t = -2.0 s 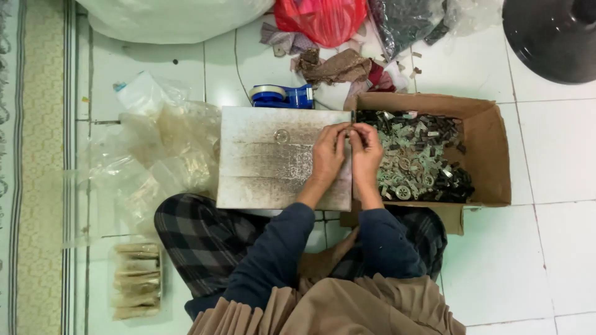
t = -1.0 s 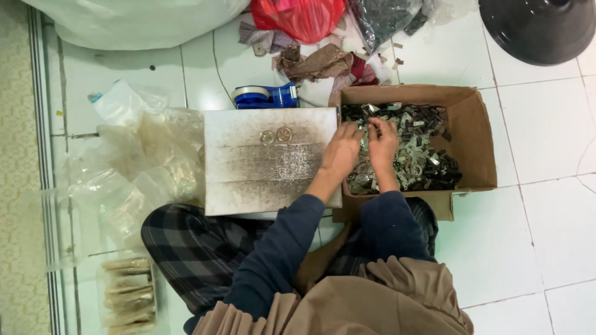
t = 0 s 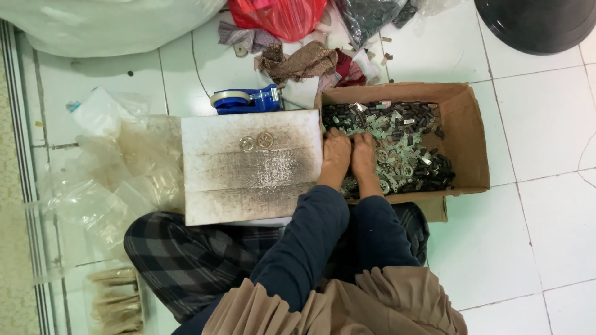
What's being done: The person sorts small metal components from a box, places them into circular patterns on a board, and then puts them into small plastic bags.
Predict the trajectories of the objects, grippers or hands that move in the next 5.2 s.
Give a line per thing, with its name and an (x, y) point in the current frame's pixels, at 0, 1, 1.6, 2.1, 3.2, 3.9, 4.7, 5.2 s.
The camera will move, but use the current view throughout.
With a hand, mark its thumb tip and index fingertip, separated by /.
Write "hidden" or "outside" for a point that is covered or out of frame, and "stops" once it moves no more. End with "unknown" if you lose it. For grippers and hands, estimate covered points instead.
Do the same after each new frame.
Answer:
spoked metal wheel ornament: hidden (365, 127) (243, 164) stops
spoked metal wheel ornament: hidden hidden hidden hidden hidden (355, 145) (260, 159) (261, 159)
left hand: (338, 131)/(340, 136) (354, 133)/(359, 117) (237, 170)/(233, 161) (247, 162)/(244, 154) (344, 153)/(340, 143) (353, 147)/(352, 143) (254, 176)/(241, 153) (294, 162)/(282, 145)
right hand: (355, 134)/(352, 137) (367, 132)/(374, 118) (246, 163)/(245, 157) (267, 155)/(266, 150) (356, 153)/(350, 144) (360, 147)/(359, 141) (258, 164)/(259, 152) (322, 139)/(322, 130)

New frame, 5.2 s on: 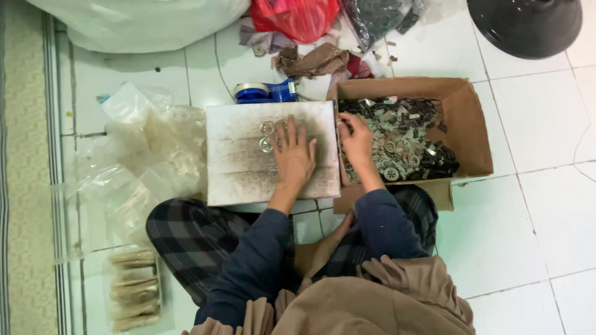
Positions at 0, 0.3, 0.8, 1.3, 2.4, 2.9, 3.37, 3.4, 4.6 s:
spoked metal wheel ornament: hidden hidden (379, 146) (335, 135) (266, 159) stops
spoked metal wheel ornament: hidden hidden hidden hidden hidden hidden (379, 139) (377, 138) (282, 159)
left hand: (315, 141)/(303, 127) (386, 155)/(389, 144) (370, 151)/(377, 141) (332, 140)/(335, 128) (369, 143)/(378, 136) (373, 164)/(376, 156) (376, 139)/(381, 131) (375, 137)/(380, 129) (374, 155)/(381, 148)
right hand: (339, 123)/(340, 114) (399, 136)/(402, 132) (384, 143)/(389, 140) (338, 137)/(339, 132) (382, 127)/(383, 125) (393, 148)/(396, 141) (382, 140)/(383, 134) stops

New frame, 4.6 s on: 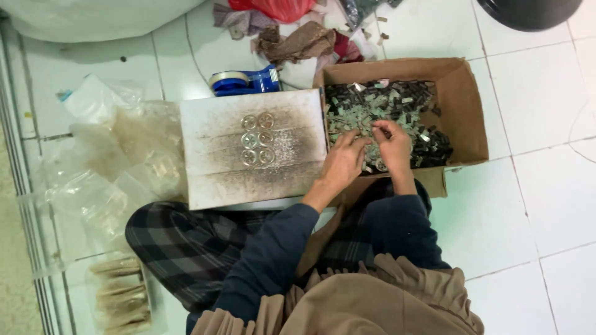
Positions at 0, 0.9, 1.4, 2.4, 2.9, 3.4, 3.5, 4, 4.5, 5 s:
spoked metal wheel ornament: hidden hidden (367, 141) (291, 158) (250, 172) stops
spoked metal wheel ornament: hidden hidden hidden hidden hidden hidden hidden (367, 138) (274, 170) (268, 172)
left hand: (363, 149)/(370, 142) (361, 144)/(359, 131) (365, 142)/(363, 137) (284, 163)/(280, 158) (244, 178)/(231, 167) (363, 145)/(369, 129) (353, 146)/(353, 138) (359, 149)/(365, 132) (263, 187)/(271, 174) (267, 188)/(273, 176)
right hand: (375, 128)/(376, 123) (368, 135)/(364, 117) (373, 138)/(382, 116) (292, 160)/(293, 150) (252, 170)/(253, 161) (372, 128)/(372, 122) (367, 135)/(371, 126) (367, 133)/(366, 127) (273, 176)/(272, 166) (279, 167)/(278, 158)

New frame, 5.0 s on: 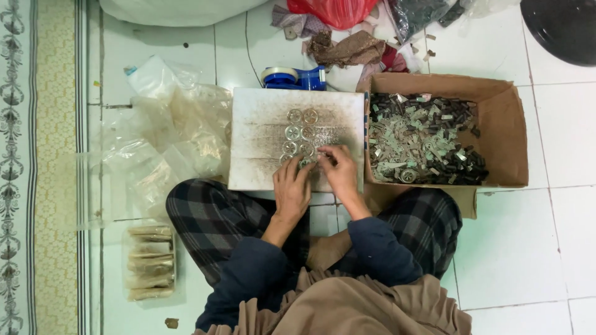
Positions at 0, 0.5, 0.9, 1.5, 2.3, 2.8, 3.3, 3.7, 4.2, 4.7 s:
left hand: (305, 175)/(313, 164) (378, 155)/(381, 156) (378, 153)/(377, 154) (383, 163)/(376, 157) (392, 141)/(391, 141) (388, 144)/(390, 139) (387, 143)/(390, 136) (389, 151)/(389, 140) (393, 156)/(388, 142) (393, 153)/(388, 138)
right hand: (319, 157)/(320, 149) (381, 156)/(382, 153) (385, 158)/(385, 146) (388, 152)/(387, 149) (400, 143)/(400, 138) (397, 142)/(402, 138) (400, 144)/(399, 142) (397, 147)/(404, 135) (404, 139)/(401, 137) (399, 140)/(401, 135)

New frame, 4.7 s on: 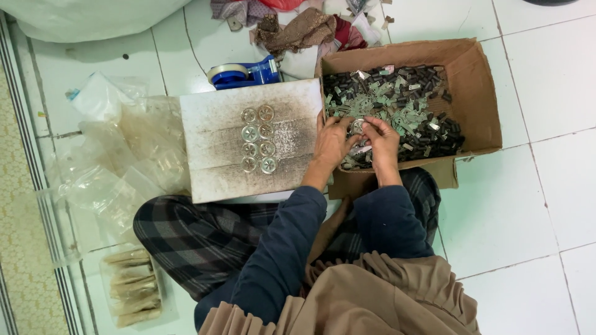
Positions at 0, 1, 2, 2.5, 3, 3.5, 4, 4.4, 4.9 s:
spoked metal wheel ornament: (359, 126) (249, 182) stops
spoked metal wheel ornament: hidden hidden hidden (362, 127) (275, 181) (268, 182) stops
left hand: (360, 138)/(353, 122) (243, 187)/(235, 185) (348, 141)/(348, 144) (353, 133)/(352, 130) (270, 186)/(265, 181) (250, 191)/(240, 174) (224, 194)/(213, 177) (140, 169)/(135, 159) (134, 125)/(109, 125)
right hand: (363, 124)/(365, 117) (246, 181)/(248, 175) (359, 138)/(359, 129) (364, 129)/(365, 122) (282, 184)/(283, 177) (270, 185)/(272, 174) (243, 183)/(239, 175) (151, 172)/(145, 171) (170, 169)/(166, 167)

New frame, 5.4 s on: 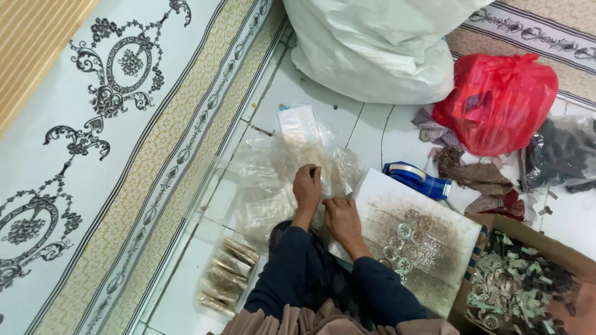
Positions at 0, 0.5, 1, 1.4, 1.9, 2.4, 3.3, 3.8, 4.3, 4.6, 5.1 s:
spoked metal wheel ornament: (424, 223) (424, 223) (424, 223) (424, 223) (424, 223) (424, 223) (427, 222) (420, 241) (380, 247) hidden hidden
small clear plastic bag: (307, 163) (313, 156) (320, 192) (320, 229) (329, 261) (369, 279) (396, 262) (384, 251) (383, 253) (409, 281) (423, 292)
left hand: (320, 168)/(316, 169) (321, 157)/(317, 159) (291, 192)/(297, 194) (285, 224)/(296, 214) (287, 240)/(269, 220) (378, 281)/(380, 268) (386, 254)/(396, 258) (377, 240)/(386, 235) (377, 236)/(386, 224) (391, 263)/(407, 242) (406, 273)/(424, 251)
right hand: (327, 207)/(323, 204) (327, 205)/(323, 202) (350, 204)/(348, 194) (356, 253)/(350, 260) (361, 274)/(366, 275) (366, 277)/(371, 277) (419, 223)/(427, 217) (417, 243)/(425, 235) (405, 237)/(413, 227) (418, 219)/(420, 210) (416, 233)/(422, 220)

